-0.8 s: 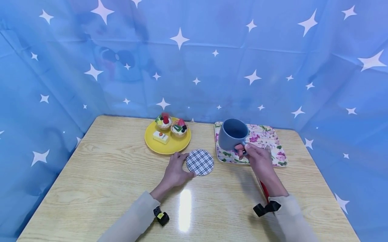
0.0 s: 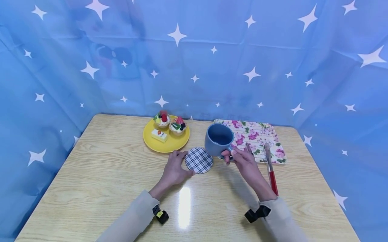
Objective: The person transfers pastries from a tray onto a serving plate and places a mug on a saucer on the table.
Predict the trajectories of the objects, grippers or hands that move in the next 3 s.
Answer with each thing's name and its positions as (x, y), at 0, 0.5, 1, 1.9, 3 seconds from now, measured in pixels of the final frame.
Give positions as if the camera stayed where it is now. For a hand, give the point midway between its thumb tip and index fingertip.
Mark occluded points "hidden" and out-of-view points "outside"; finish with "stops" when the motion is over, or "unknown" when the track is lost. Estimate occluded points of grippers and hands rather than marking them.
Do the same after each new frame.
blue mug: (219, 140) (212, 143) (206, 147) (203, 150) (203, 150)
left hand: (196, 162) (196, 162) (196, 162) (196, 163) (185, 154)
right hand: (232, 153) (225, 156) (219, 159) (216, 164) (214, 167)

